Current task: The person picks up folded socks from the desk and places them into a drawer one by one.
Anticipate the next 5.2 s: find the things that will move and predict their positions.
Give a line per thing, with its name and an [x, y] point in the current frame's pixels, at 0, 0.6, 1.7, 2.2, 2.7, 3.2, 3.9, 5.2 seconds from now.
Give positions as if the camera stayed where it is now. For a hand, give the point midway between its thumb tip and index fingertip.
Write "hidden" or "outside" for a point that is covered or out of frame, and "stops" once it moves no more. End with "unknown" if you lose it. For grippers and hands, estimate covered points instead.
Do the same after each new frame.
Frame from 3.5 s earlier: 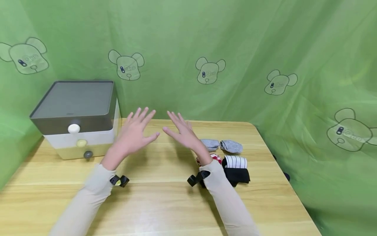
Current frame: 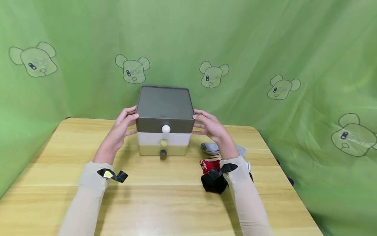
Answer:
dark gray drawer with white knob: [166, 126] [166, 126] [167, 126] [168, 136] [169, 151] [168, 159] stops
right hand: [203, 114] [194, 125] [178, 130] [179, 140] [180, 157] [180, 167] [201, 154] [220, 146]

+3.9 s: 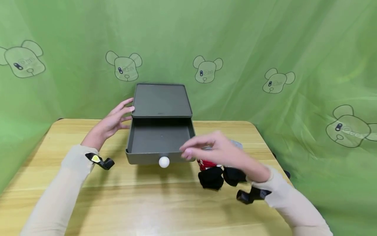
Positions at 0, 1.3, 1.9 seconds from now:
right hand: [194, 150] [216, 142] [214, 142]

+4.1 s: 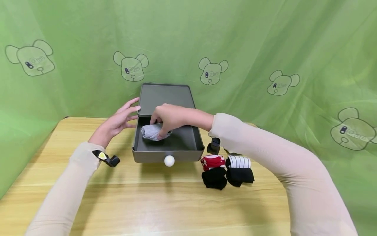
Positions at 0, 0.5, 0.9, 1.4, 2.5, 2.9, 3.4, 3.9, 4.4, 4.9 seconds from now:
folded gray socks: [155, 132] [153, 139] stops
folded gray socks: [233, 147] [233, 147] [233, 147] [233, 147] [233, 147] [234, 147] [233, 147] [232, 146] [236, 142] [233, 116]
right hand: [165, 133] [162, 139] [161, 138] [167, 128] [243, 134] [240, 144] [239, 146] [238, 147] [240, 141] [239, 117]

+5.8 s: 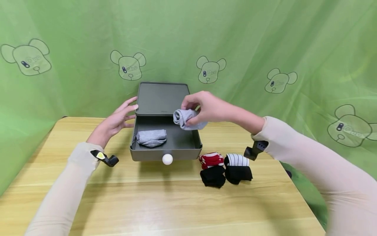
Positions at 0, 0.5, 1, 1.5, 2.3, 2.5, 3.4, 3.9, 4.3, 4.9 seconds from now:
dark gray drawer with white knob: [167, 155] [167, 155] [167, 155] [167, 155] [167, 155] [167, 155] [166, 155] [166, 151] [166, 142] [165, 131]
folded gray socks: hidden [180, 130] [180, 135] [181, 138] stops

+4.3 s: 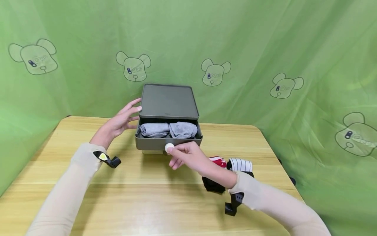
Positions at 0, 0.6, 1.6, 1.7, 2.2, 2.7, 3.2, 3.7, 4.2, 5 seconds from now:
dark gray drawer with white knob: [169, 144] [168, 133] [169, 123] stops
white drawer with yellow knob: hidden [164, 139] [164, 139] [166, 137] [167, 137] [166, 144] [166, 155] [167, 164] stops
right hand: [177, 153] [175, 141] [179, 138] [179, 141] [175, 140] [175, 149] [176, 161] [178, 170] [176, 173] [214, 150]

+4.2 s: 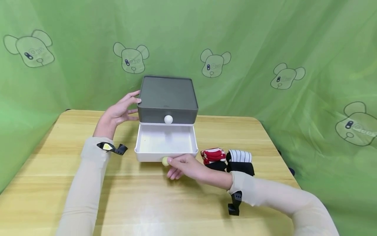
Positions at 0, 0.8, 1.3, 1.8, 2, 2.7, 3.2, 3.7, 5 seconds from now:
folded red and white socks: [213, 155] [213, 155] [213, 155] [210, 158] [210, 158] [207, 150] [210, 142] [189, 128] [152, 139]
right hand: [176, 165] [213, 143] [218, 148] [219, 154] [220, 155] [216, 146] [217, 139] [204, 125] [162, 135]

